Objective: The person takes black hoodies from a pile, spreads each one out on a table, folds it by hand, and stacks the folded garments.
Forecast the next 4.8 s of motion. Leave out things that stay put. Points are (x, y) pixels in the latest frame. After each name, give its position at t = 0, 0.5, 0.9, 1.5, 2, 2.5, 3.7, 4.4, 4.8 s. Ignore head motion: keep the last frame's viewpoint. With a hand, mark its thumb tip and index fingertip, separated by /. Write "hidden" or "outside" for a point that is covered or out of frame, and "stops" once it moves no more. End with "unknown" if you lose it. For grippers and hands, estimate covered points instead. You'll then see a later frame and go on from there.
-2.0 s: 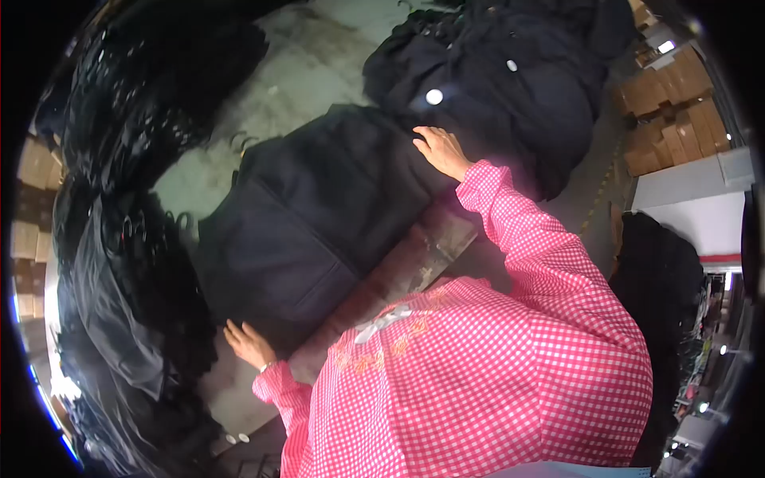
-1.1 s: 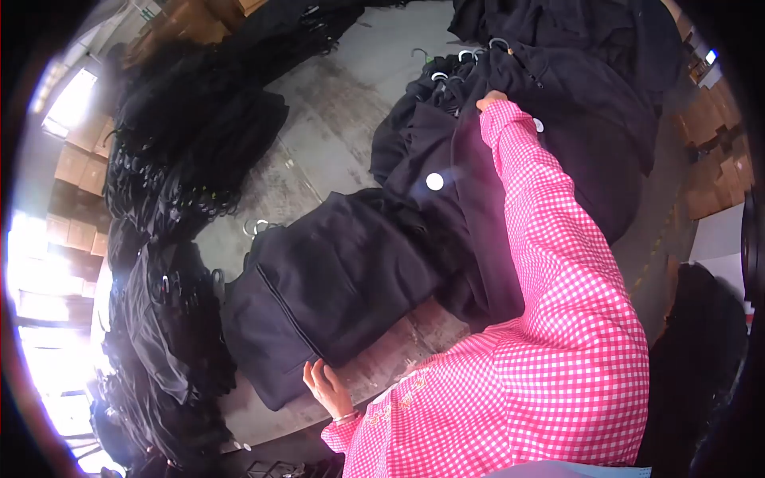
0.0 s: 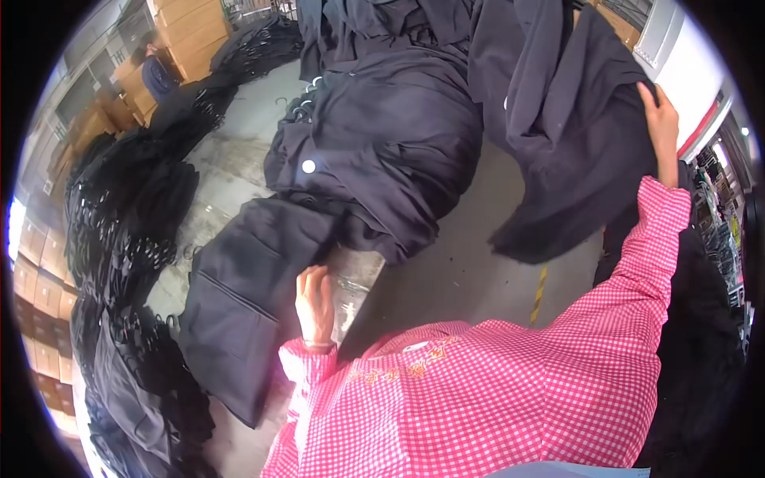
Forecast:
black zip hoodie on hanger with orange tag: (564, 131) (557, 174) (525, 209) (435, 321) (214, 364) (215, 307) (217, 300) (192, 308) (201, 313)
left hand: (328, 282)/(326, 272) (466, 223)/(439, 189) (492, 270)/(480, 267) outside (135, 442)/(143, 448) (163, 329)/(161, 325) (190, 292)/(190, 295) (148, 307)/(145, 297) (170, 329)/(168, 320)
right hand: (640, 86)/(649, 85) (698, 176)/(700, 164) (655, 158)/(652, 141) (540, 148)/(529, 134) (206, 137)/(218, 132) (197, 224)/(197, 225) (215, 299)/(220, 294) (209, 261)/(208, 253) (217, 302)/(208, 300)

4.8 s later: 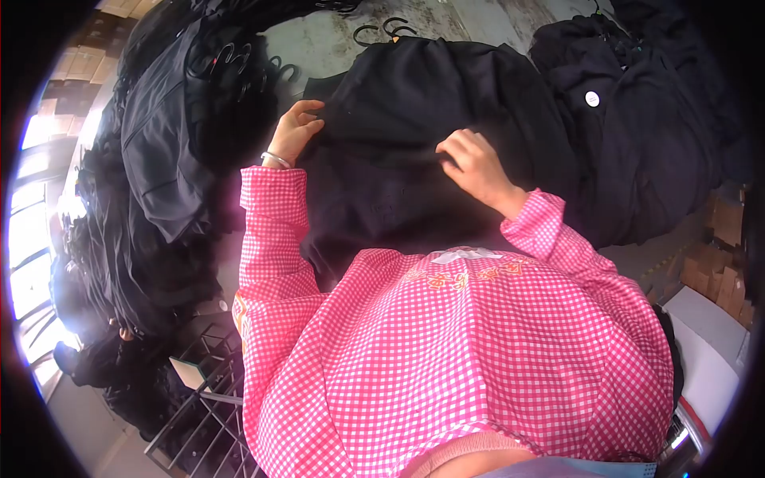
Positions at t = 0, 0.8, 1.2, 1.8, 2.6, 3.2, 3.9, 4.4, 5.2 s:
black zip hoodie on hanger with orange tag: (412, 155) (438, 165) (473, 168) (518, 195) (550, 192) (542, 187) stops
left hand: (321, 125)/(324, 109) (332, 172)/(323, 160) (341, 162)/(334, 155) (489, 161)/(486, 134) (506, 156)/(503, 132) (509, 153)/(503, 130) (510, 155)/(505, 132) (539, 188)/(538, 163) unknown
right hand: (447, 162)/(443, 153) (492, 183)/(490, 178) (575, 209)/(576, 203) (594, 218)/(596, 214) (650, 180)/(651, 182) (557, 197)/(559, 196) (593, 262)/(593, 258) (555, 198)/(558, 196) (557, 197)/(558, 194)

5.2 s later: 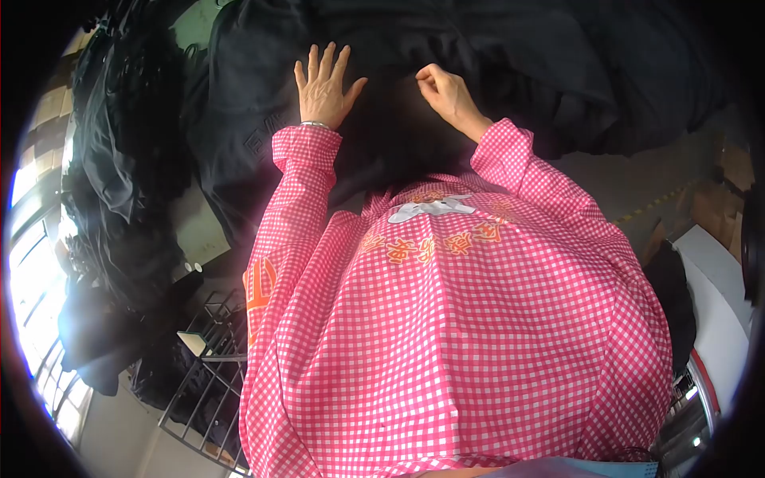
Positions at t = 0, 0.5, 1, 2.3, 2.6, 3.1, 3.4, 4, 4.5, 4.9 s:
black zip hoodie on hanger with orange tag: (382, 78) (382, 78) (382, 78) (353, 77) (339, 91) (311, 109) (341, 89) (436, 52) (419, 63) (303, 86)
right hand: (424, 86)/(425, 82) (410, 85)/(414, 83) (519, 181)/(520, 182) (625, 35)/(631, 28) (420, 26)/outside (467, 105)/(472, 76) (491, 97)/(495, 80) (521, 74)/(521, 65) (519, 63)/(519, 54) (421, 39)/(414, 22)

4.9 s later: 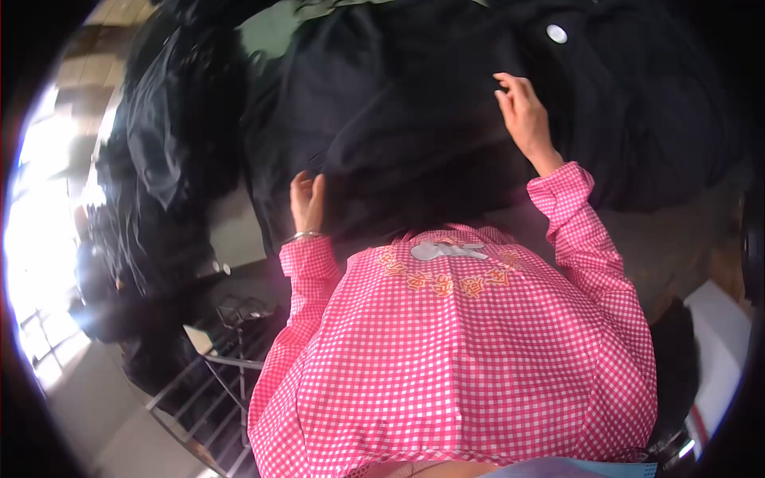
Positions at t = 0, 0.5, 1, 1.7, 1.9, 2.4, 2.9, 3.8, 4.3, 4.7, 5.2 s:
black zip hoodie on hanger with orange tag: (400, 119) (280, 170) (245, 201) (242, 213) (233, 223) (273, 166) (331, 143) (320, 159) (302, 162) (327, 143) (354, 130)
left hand: (317, 177)/(302, 170) (273, 188)/(268, 185) (245, 275)/(247, 274) (224, 289)/(231, 291) (192, 294)/(196, 298) (167, 264)/(175, 256) (284, 211)/(268, 195) (272, 236)/(269, 220) (234, 187)/(235, 188) (238, 192)/(245, 192) (248, 215)/(253, 213)
right hand: (505, 99)/(502, 84) (290, 157)/(284, 149) (264, 198)/(249, 189) (258, 180)/(252, 170) (256, 184)/(249, 171) (267, 218)/(255, 203) (423, 125)/(428, 109) (429, 116)/(428, 108) (415, 127)/(425, 119) (248, 174)/(244, 132) (141, 394)/(102, 372)

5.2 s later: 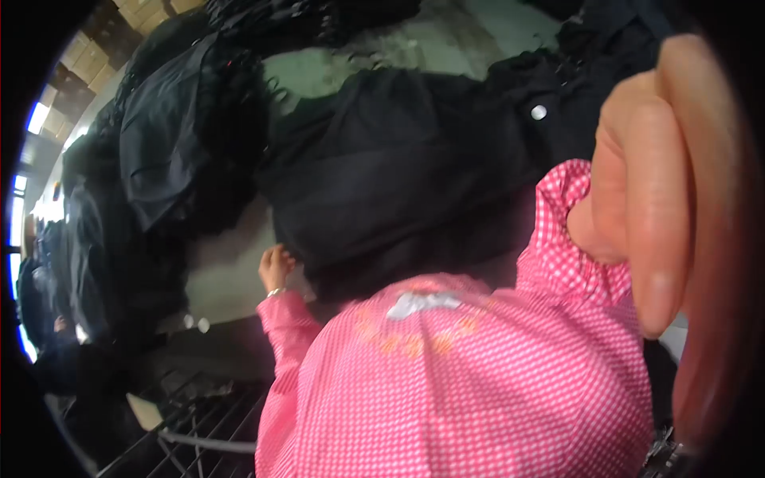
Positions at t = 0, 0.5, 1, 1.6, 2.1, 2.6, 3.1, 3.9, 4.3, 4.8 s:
black zip hoodie on hanger with orange tag: (400, 173) (414, 191) (404, 194) (400, 205) (418, 228) (402, 180) (381, 176) (407, 178) (407, 172) (381, 173)
left hand: (277, 248)/(279, 248) (303, 270)/(304, 267) (355, 320)/(345, 316) (344, 305)/(341, 302) (377, 350)/(372, 347) (275, 230)/(274, 222) (307, 173)/(299, 163) (259, 229)/(253, 222) (215, 186)/(223, 184) (252, 118)/(253, 122)

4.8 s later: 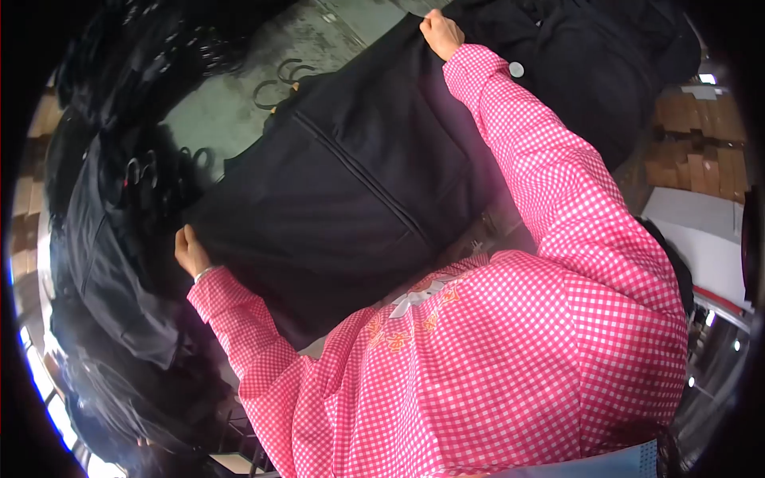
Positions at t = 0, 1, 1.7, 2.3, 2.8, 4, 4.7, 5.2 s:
black zip hoodie on hanger with orange tag: (353, 185) (368, 177) stops
black hoodie on hanger with green tag: (598, 72) (598, 72) (566, 100) (575, 110) (581, 131) (609, 142) (664, 261) (622, 277)
left hand: (187, 229)/(191, 228) (307, 289)/(290, 274) (479, 267)/(466, 255) (469, 294)/(460, 281) (448, 311)/(437, 298) (541, 239)/(548, 224) (631, 336)/(640, 326) (669, 347)/(679, 338)
right hand: (423, 20)/(428, 18) (501, 149)/(502, 133) (564, 44)/(567, 49) (648, 93)/(645, 93) (642, 108)/(638, 112) (690, 180)/(687, 185) (696, 377)/(698, 373) (676, 392)/(681, 385)

